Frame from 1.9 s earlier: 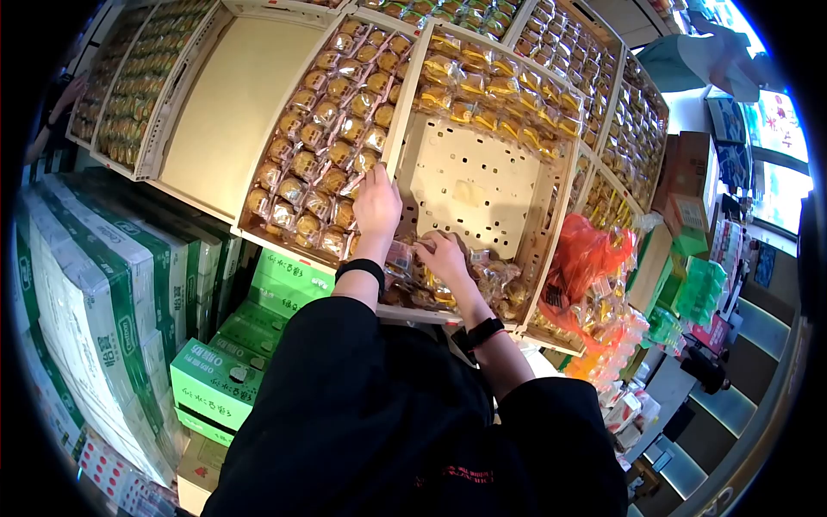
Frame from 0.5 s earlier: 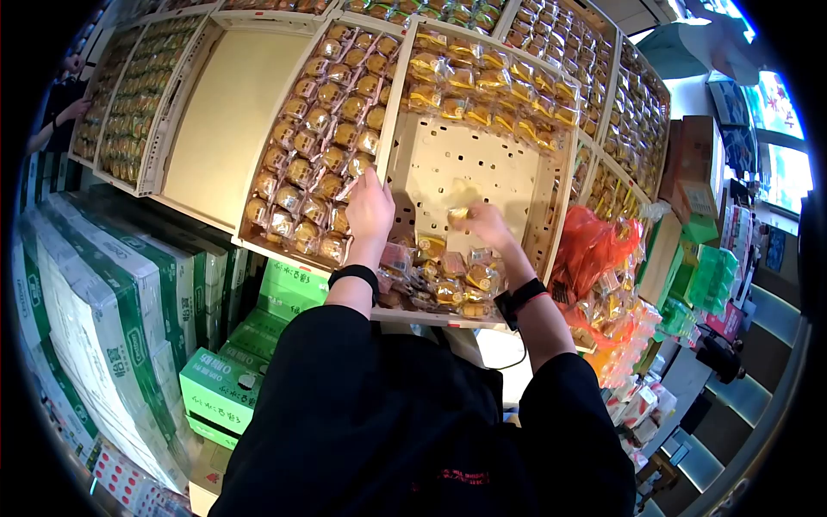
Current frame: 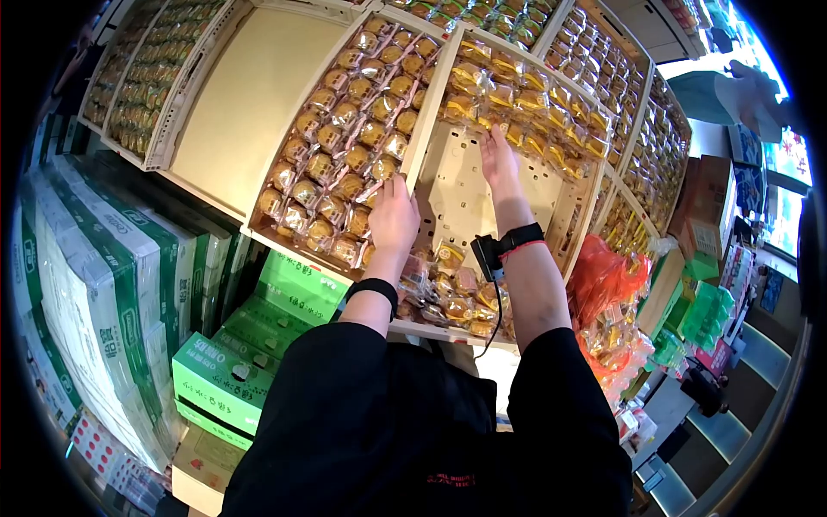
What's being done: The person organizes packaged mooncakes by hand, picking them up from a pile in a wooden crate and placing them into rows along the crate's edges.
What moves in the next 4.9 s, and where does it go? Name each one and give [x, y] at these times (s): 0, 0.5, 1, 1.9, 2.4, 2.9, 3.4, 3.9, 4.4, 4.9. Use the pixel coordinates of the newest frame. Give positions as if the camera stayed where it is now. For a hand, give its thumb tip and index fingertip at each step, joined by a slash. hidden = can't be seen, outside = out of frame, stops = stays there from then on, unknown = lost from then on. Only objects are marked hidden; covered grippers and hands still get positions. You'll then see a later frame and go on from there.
wooden crate with perforated bottom: [498, 187] [500, 193] [502, 199] [498, 194] [495, 201] [503, 203] [498, 206] [501, 212] [507, 219] [502, 225]
yellow-label wrapped mooncake: [450, 255] [450, 255] [453, 262] [519, 131] stops
clear-wrapped mooncake: hidden hidden hidden hidden hidden [461, 272] [525, 302] [539, 317] [541, 327] [528, 329]
right hand: [493, 122]/[492, 124] [481, 170]/[480, 181] [448, 268]/[452, 250] [521, 129]/[519, 132] [411, 290]/[413, 262] [472, 256]/[469, 258] [541, 292]/[525, 289] [546, 318]/[549, 313] [544, 329]/[541, 326] [529, 330]/[529, 327]

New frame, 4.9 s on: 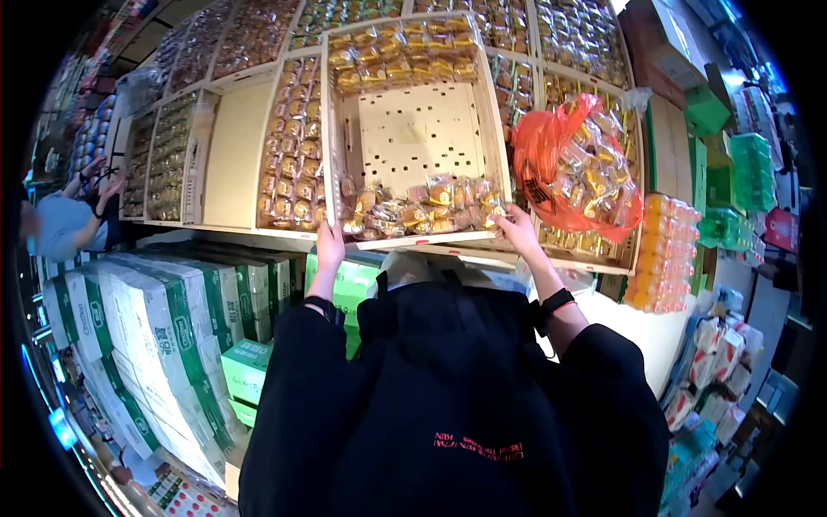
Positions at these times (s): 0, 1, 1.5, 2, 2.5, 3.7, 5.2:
wooden crate with perforated bottom: [408, 132] [413, 131] [414, 119] [429, 106] [421, 104] [449, 99] [426, 113]
clear-wrapped mooncake: [492, 212] [491, 210] [482, 177] [485, 177] [482, 177] hidden [577, 149]
yellow-label wrapped mooncake: hidden [459, 105] [459, 105] [462, 103] [453, 102] [531, 120] [459, 141]
left hand: [337, 219]/[331, 217] [346, 202]/[326, 180] [439, 153]/[445, 126] [460, 109]/[464, 91] [454, 102]/[455, 101] [528, 119]/[527, 109] [449, 103]/[444, 122]
right hand: [491, 212]/[496, 212] [492, 209]/[498, 204] [484, 181]/[500, 171] [483, 183]/[497, 172] [481, 183]/[495, 173] [481, 177]/[503, 159] [575, 148]/[582, 141]

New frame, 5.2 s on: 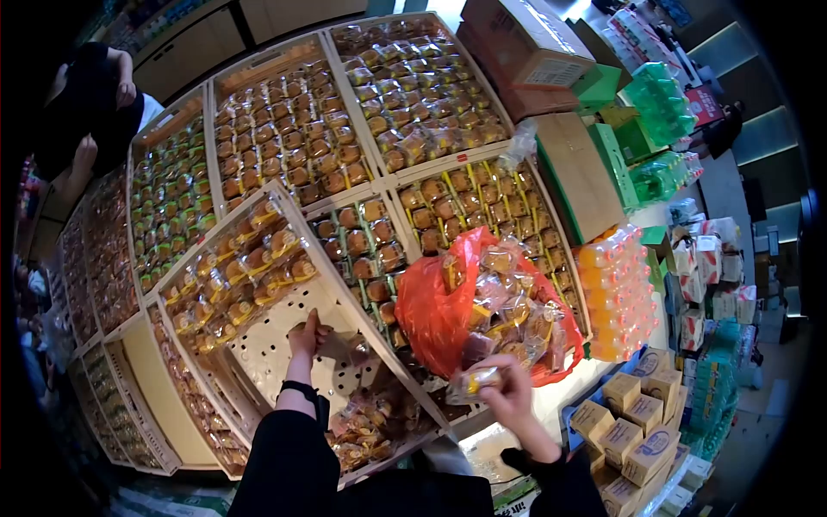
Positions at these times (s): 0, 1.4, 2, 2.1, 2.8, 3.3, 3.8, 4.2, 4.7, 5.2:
wooden crate with perforated bottom: [297, 333] [281, 323] [282, 328] [282, 327] [284, 342] [292, 352] [287, 365] stops
clear-wrapped mooncake: [476, 383] [520, 132] [509, 135] [508, 131] hidden hidden hidden hidden hidden hidden
yellow-label wrapped mooncake: [346, 346] [339, 342] [338, 344] [340, 344] [362, 350] [362, 350] [364, 344] [351, 354] [321, 354] [263, 297]
left hand: [314, 305]/[320, 329] [315, 308]/[320, 331] [314, 311]/[319, 334] [314, 309]/[320, 334] [314, 307]/[323, 330] [316, 307]/[324, 326] [365, 369]/[371, 351] [336, 352]/[350, 342] [321, 358]/[319, 350] [261, 294]/[265, 295]
right hand: [472, 384]/[480, 361] [513, 126]/[519, 125] [507, 134]/[517, 129] [505, 131]/[519, 124] [509, 283]/[494, 256] [450, 418]/[440, 401] [399, 388]/[406, 366] [399, 389]/[402, 371] [400, 390]/[401, 372] unknown

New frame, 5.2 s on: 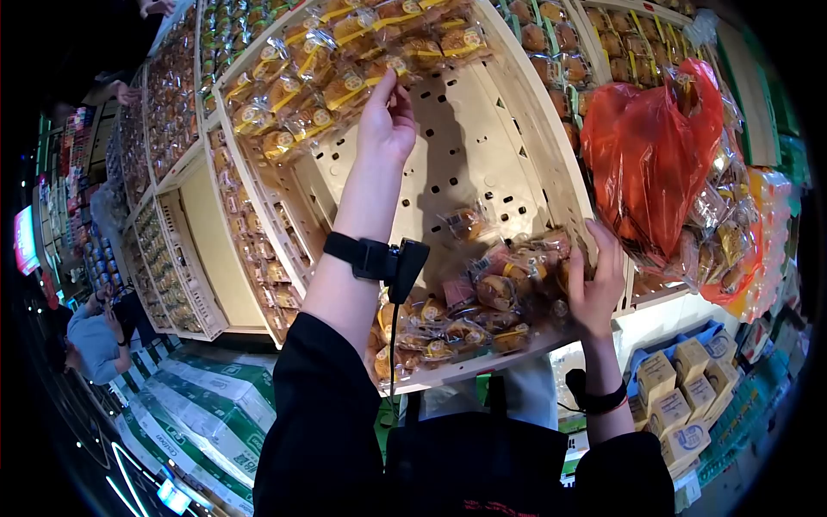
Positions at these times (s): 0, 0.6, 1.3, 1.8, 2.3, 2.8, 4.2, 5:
wooden crate with perforated bottom: [419, 170] [427, 174] [428, 174] [423, 177] [416, 174] [437, 171] [454, 171] [461, 179]
clear-wrapped mooncake with yellow tab: [468, 224] [465, 219] [432, 208] [430, 189] [468, 211] stops
yellow-label wrapped mooncake: hidden [365, 170] [365, 170] [365, 170] [364, 170] [357, 159] [326, 118] [337, 124]
left hand: [385, 68]/[390, 72] [476, 216]/[474, 194] [411, 188]/[439, 186] [425, 194]/[428, 194] [375, 197]/[365, 163] [352, 158]/[342, 147] [327, 133]/[309, 107] [371, 133]/[357, 95]

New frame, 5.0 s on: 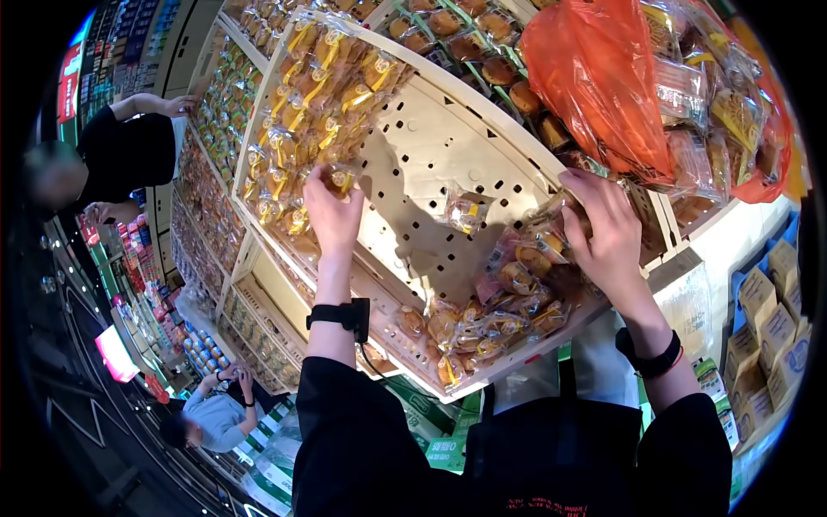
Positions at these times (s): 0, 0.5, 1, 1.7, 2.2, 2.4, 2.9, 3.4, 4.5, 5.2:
wooden crate with perforated bottom: [407, 200] [408, 196] [409, 193] [408, 189] [417, 191] [417, 191] [417, 191] [400, 172] [378, 157] [384, 175]
clear-wrapped mooncake with yellow tab: [465, 211] [465, 211] [465, 211] [470, 216] [503, 244] [536, 254] [547, 234] [580, 236] outside outside
yellow-label wrapped mooncake: [341, 178] [334, 171] [324, 160] [321, 162] [321, 162] [321, 162] [321, 162] hidden hidden hidden
left hand: [353, 185]/[325, 162] [339, 180]/[315, 148] [328, 167]/[306, 141] [453, 229]/[462, 189] [498, 263]/[494, 219] [524, 277]/[528, 228] [487, 200]/[467, 157] [419, 121]/[386, 113] [421, 119]/[388, 109] [421, 118]/[387, 105]

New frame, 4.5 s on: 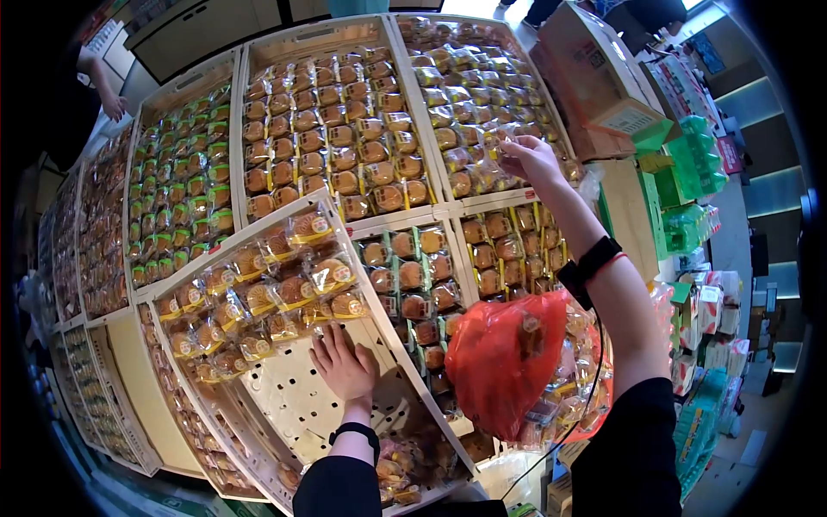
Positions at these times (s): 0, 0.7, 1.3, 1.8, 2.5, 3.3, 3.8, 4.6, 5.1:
wooden crate with perforated bottom: [308, 355] [305, 368] [312, 382] [321, 388] [321, 388] [308, 382] [315, 372] [312, 378] [311, 381]
yellow-label wrapped mooncake: hidden hidden hidden [405, 466] [376, 490] [287, 455] [346, 340] [358, 363] [359, 374]
left hand: [355, 344]/[332, 321] [356, 343]/[333, 318] [358, 341]/[334, 320] [334, 431]/[334, 414] [369, 470]/[383, 466] [281, 446]/[286, 442] [333, 330]/[336, 331] [344, 352]/[346, 346] [393, 474]/[394, 455]
right hand: [502, 139]/[504, 142] [494, 129]/[499, 123] [481, 474]/[469, 459] [418, 461]/[404, 447] [393, 477]/[391, 482] [426, 413]/[438, 396] [422, 404]/[434, 384] [423, 404]/[435, 392] [424, 404]/[433, 393]

